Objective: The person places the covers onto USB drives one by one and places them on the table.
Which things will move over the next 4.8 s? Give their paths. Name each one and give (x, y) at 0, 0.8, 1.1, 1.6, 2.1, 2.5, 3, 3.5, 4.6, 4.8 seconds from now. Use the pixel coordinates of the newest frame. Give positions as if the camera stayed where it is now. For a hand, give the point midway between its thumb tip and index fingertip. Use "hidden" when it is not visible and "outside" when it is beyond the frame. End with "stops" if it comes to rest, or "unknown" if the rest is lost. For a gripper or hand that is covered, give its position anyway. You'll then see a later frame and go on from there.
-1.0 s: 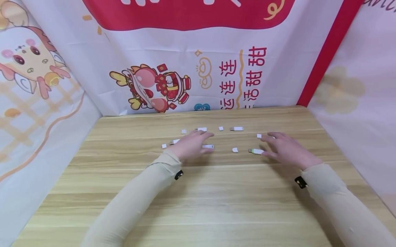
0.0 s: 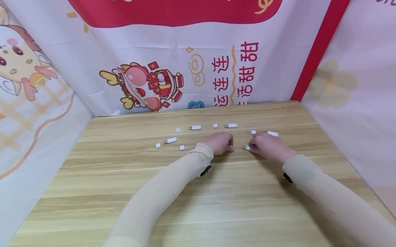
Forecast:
rounded white USB cap: (231, 147) (211, 156) (200, 165) (191, 176) (189, 181) (189, 182) (193, 183) (195, 181) (202, 180) (202, 180)
white USB drive with green band: (249, 148) (246, 156) (241, 162) (228, 171) (215, 176) (210, 179) stops
left hand: (230, 148) (211, 158) (201, 166) (192, 178) (190, 182) (190, 183) (194, 183) (197, 182) (202, 181) (202, 180)
right hand: (246, 149) (246, 158) (239, 164) (227, 173) (216, 179) (211, 182) stops

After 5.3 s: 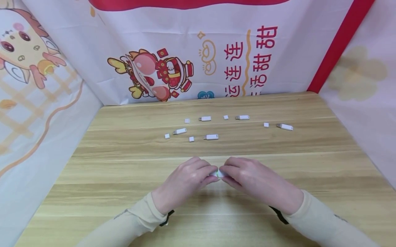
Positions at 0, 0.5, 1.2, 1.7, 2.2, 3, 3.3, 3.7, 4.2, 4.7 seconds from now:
rounded white USB cap: (215, 174) (215, 176) (215, 175) (215, 175) (215, 175) (215, 176) (216, 177) (217, 181) (224, 177) (236, 153)
white USB drive with green band: (222, 174) (223, 176) (222, 175) (221, 175) (221, 175) (221, 176) (222, 177) (222, 181) (228, 177) (240, 153)
left hand: (215, 175) (216, 177) (214, 179) (215, 177) (215, 176) (215, 177) (215, 180) (216, 184) (223, 179) (233, 156)
right hand: (219, 176) (221, 177) (221, 177) (221, 177) (221, 177) (220, 177) (220, 179) (222, 182) (227, 179) (237, 155)

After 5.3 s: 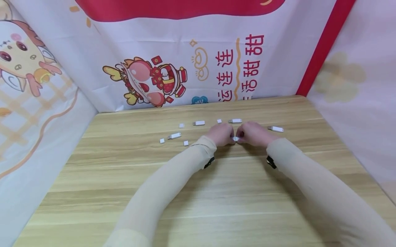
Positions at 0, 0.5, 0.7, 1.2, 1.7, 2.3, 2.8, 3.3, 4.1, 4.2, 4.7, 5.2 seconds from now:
square white USB cap: (186, 143) (186, 143) (186, 143) (186, 143) (186, 143) (186, 143) (184, 142) (186, 144) (192, 148) (193, 150) (194, 168) (198, 181)
rectangular white USB drive: (205, 140) (205, 140) (205, 140) (205, 140) (205, 140) (205, 140) (200, 140) (201, 141) (209, 145) (212, 147) (219, 162) (218, 175)
left hand: (230, 141) (230, 138) (230, 138) (229, 138) (211, 133) (183, 141) (183, 144) (185, 146) (191, 152) (192, 154) (193, 170) (198, 183)
right hand: (234, 140) (233, 139) (233, 139) (233, 139) (226, 136) (206, 138) (199, 141) (199, 143) (209, 149) (213, 151) (220, 164) (219, 177)

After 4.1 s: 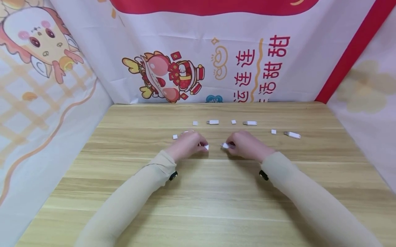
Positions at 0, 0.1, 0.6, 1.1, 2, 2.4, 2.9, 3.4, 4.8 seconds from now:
square white USB cap: (207, 147) (208, 149) (210, 168) (214, 181) (223, 195) (224, 196) (225, 195) (226, 193) (227, 191)
rectangular white USB drive: (226, 145) (229, 148) (237, 163) (236, 177) (239, 193) (238, 195) (237, 194) (238, 192) (236, 191)
left hand: (206, 151) (207, 153) (209, 170) (213, 182) (222, 195) (223, 196) (224, 194) (225, 193) (225, 191)
right hand: (224, 149) (227, 152) (236, 165) (235, 179) (240, 194) (239, 196) (237, 197) (238, 193) (234, 192)

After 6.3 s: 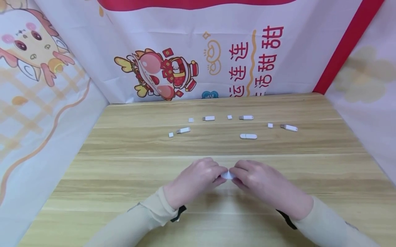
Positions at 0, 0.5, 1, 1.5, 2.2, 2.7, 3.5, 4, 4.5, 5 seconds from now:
square white USB cap: (225, 176) (224, 161) (223, 145) (223, 136) (222, 134) (221, 135) (221, 135) stops
rectangular white USB drive: (230, 175) (229, 161) (227, 145) (227, 136) stops
left hand: (224, 176) (224, 163) (221, 147) (220, 137) (219, 136) (218, 136) (218, 136) (217, 136) (208, 132) (173, 130)
right hand: (230, 177) (228, 163) (225, 147) (223, 137) (223, 135) (224, 134) (223, 134) (222, 134) (219, 133) (207, 131)

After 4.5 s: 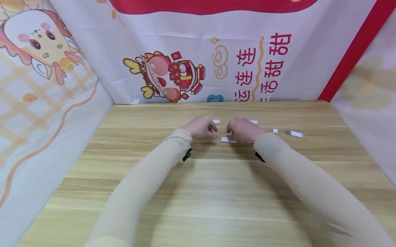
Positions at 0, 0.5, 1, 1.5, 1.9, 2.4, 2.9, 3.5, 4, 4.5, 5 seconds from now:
square white USB cap: (176, 137) (176, 137) (175, 137) (176, 138) (182, 138) (191, 153) (203, 172) (219, 186) (223, 187) (225, 186) (227, 184)
white USB drive: (190, 133) (190, 133) (188, 133) (188, 134) (195, 135) (215, 148) (232, 169) (237, 183) stops
left hand: (214, 135) (178, 132) (174, 139) (174, 139) (181, 141) (190, 155) (202, 173) (217, 187) (221, 187) (223, 187) (225, 186)
right hand: (224, 136) (213, 134) (187, 133) (185, 135) (192, 137) (211, 152) (229, 171) (234, 184) (235, 187) (234, 188) (233, 185)

